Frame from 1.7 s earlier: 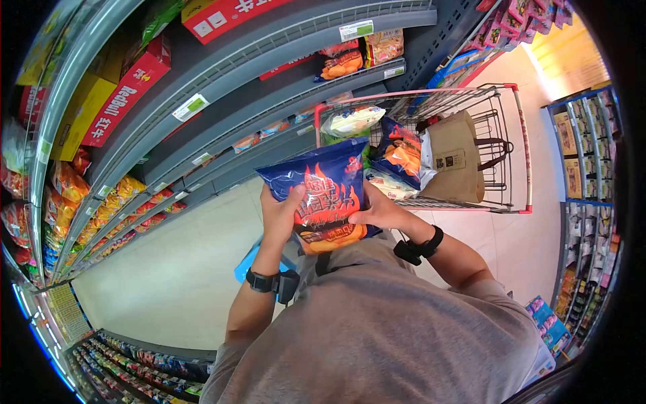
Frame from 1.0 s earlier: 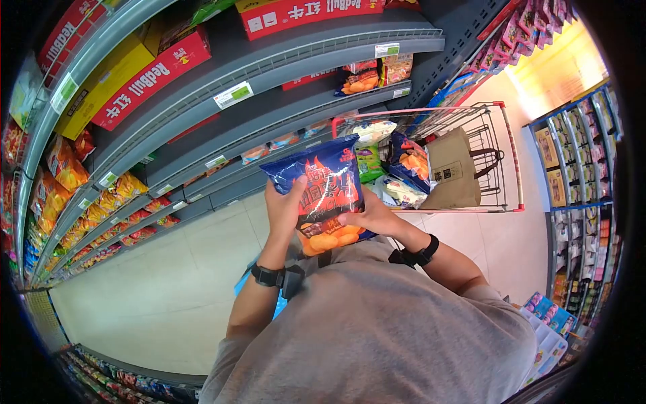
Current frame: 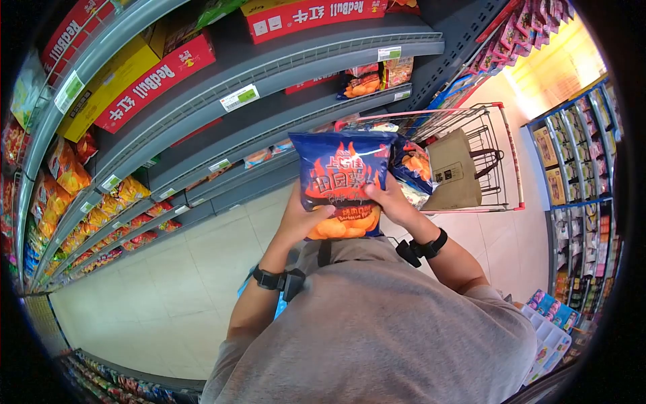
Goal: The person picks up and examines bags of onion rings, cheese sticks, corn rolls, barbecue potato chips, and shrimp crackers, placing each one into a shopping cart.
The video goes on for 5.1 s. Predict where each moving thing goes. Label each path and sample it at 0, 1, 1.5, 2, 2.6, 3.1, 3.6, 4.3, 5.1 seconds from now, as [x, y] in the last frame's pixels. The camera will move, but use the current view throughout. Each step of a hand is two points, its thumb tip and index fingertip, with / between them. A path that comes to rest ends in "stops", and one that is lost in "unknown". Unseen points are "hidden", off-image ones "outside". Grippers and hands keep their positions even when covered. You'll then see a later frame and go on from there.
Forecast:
dark blue barbecue chips bag: [341, 185] [333, 180] [332, 168] [330, 196] [336, 189] [326, 191] [334, 188] [356, 169] [414, 165]
left hand: [334, 207]/[316, 172] [321, 202]/[307, 174] [323, 201]/[304, 169] [315, 217]/[310, 189] [332, 216]/[312, 177] [309, 193]/[303, 181] [322, 188]/[314, 178] [371, 174]/[365, 165] [447, 149]/[429, 134]
right hand: [364, 186]/[364, 166] [358, 200]/[353, 176] [341, 201]/[346, 164] [361, 189]/[357, 158] [362, 174]/[365, 157] [345, 193]/[342, 187] [358, 189]/[350, 183] [403, 191]/[399, 166] [447, 177]/[447, 164]

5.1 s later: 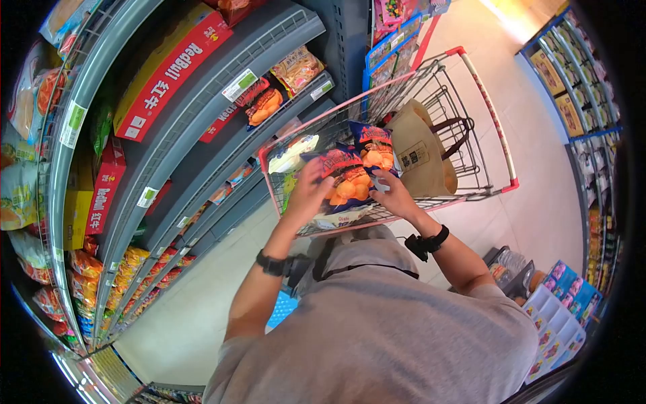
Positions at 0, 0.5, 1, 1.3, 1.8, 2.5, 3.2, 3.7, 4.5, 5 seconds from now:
dark blue barbecue chips bag: [260, 102] [260, 102] [260, 102] [260, 102] [266, 107] [285, 167] [286, 207] [251, 244] [239, 256] [233, 244]
right hand: [372, 193]/[374, 173] [352, 172]/[346, 162] [342, 180]/[339, 175] [333, 191]/[328, 185] [321, 200]/[318, 194] [327, 181]/[329, 158] [295, 212]/[301, 187] [255, 250]/[262, 219] [243, 260]/[249, 237] [233, 253]/[242, 234]

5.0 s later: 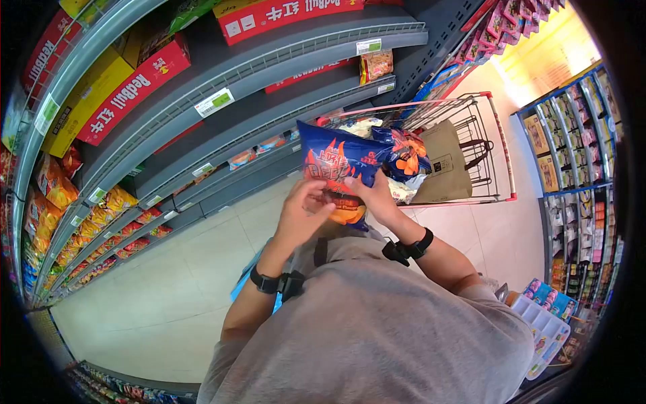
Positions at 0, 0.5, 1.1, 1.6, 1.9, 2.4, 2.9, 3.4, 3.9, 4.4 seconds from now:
dark blue barbecue chips bag: [340, 174] [322, 182] [324, 188] [322, 190] [330, 181] [328, 184] [343, 179] [359, 157] [415, 173] [425, 173]
left hand: [331, 208]/[321, 181] [311, 200]/[299, 177] [320, 206]/[295, 173] [303, 189]/[290, 174] [317, 200]/[301, 175] [313, 195]/[304, 182] [328, 191]/[318, 179] [377, 170]/[358, 151] [426, 167]/[413, 161] [430, 163]/[418, 152]
right hand: [347, 180]/[354, 165] [351, 188]/[356, 150] [345, 194]/[349, 164] [338, 218]/[342, 173] [345, 189]/[344, 175] [342, 193]/[343, 178] [365, 187]/[359, 174] [409, 179]/[405, 152] [448, 171]/[444, 166] [458, 170]/[454, 164]

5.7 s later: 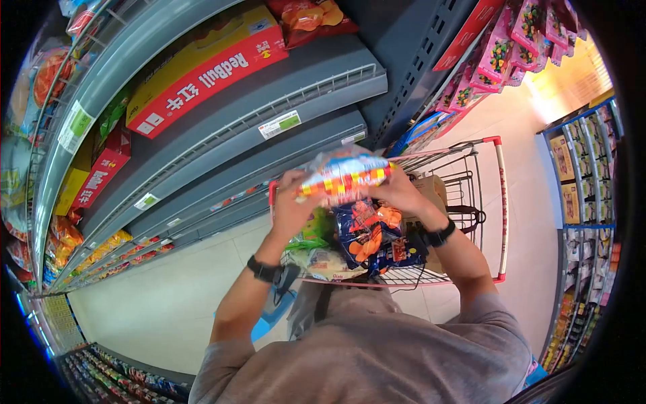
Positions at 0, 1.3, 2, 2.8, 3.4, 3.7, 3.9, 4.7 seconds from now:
red and yellow striped shrimp crackers bag: [343, 178] [245, 289] [229, 283] [219, 296] [219, 299] [224, 295] [231, 284] [242, 283]
left hand: [318, 193]/[313, 177] [217, 301]/[211, 279] [212, 316]/[200, 293] [202, 323]/[191, 287] [204, 324]/[190, 295] [207, 325]/[196, 289] [208, 309]/[208, 283] [213, 290]/[224, 279]
right hand: [363, 192]/[358, 169] [238, 307]/[243, 284] [222, 314]/[227, 288] [207, 325]/[210, 295] [209, 327]/[211, 301] [212, 320]/[217, 301] [223, 307]/[236, 277] [231, 302]/[240, 289]

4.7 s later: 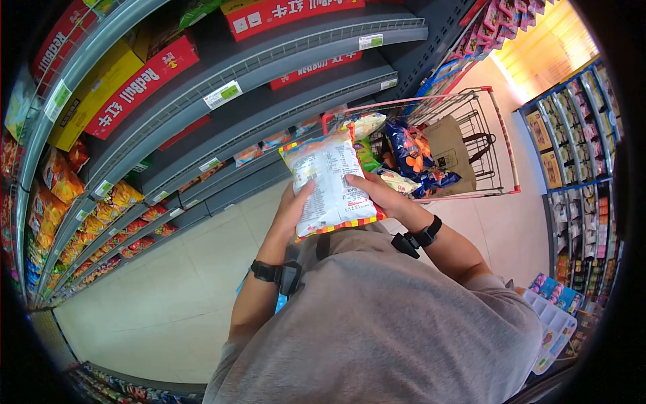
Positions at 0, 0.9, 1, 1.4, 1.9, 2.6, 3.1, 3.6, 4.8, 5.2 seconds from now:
red and yellow striped shrimp crackers bag: [331, 183] [351, 138] [348, 128] [391, 128] [384, 66] [388, 60] stops
pale yellow cheese sticks bag: [398, 182] [398, 182] [398, 182] [398, 182] [398, 182] [398, 182] [398, 182] [397, 175] [296, 244] [288, 242]
left hand: [311, 182]/[312, 179] [367, 153]/[348, 129] [370, 139]/[350, 123] [401, 128]/[387, 108] [391, 70]/[379, 50] [383, 52]/[373, 52] [365, 109]/[364, 107] [387, 172]/[388, 166] [266, 247]/[243, 231] [279, 256]/[257, 243]
right hand: [348, 178]/[341, 179] [386, 158]/[379, 128] [395, 160]/[387, 127] [431, 108]/[424, 98] [413, 63]/[411, 56] [426, 52]/[424, 47] [427, 110]/[425, 106] [423, 160]/[421, 158] [306, 241]/[296, 223] [294, 238]/[287, 216]

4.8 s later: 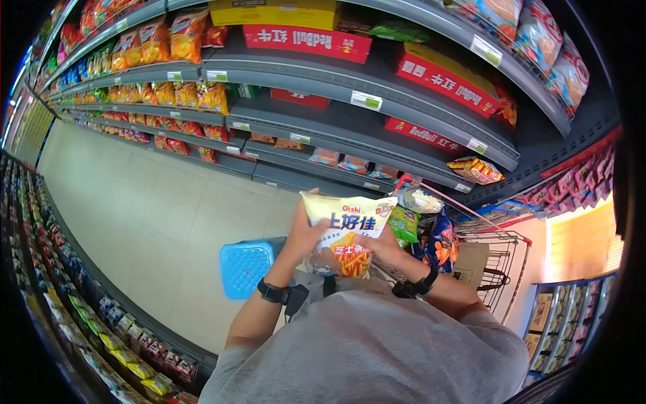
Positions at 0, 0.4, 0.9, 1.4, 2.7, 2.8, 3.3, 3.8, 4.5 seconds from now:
pale yellow cheese sticks bag: [345, 234] [339, 231] [373, 225] [400, 218] [323, 156] [330, 157] [344, 156] stops
left hand: [329, 216]/[318, 194] [325, 234]/[313, 213] [381, 210]/[372, 196] [429, 213]/[417, 192] [314, 146]/[309, 133] [314, 151]/[312, 135] [335, 146]/[334, 123] [333, 149]/[336, 130] [336, 128]/[335, 120]
right hand: [354, 238]/[355, 222] [349, 228]/[351, 212] [400, 225]/[397, 210] [437, 217]/[431, 208] [346, 152]/[357, 126] [352, 137]/[364, 119] [356, 146]/[371, 133] [383, 118]/[375, 120] [355, 142]/[369, 129]

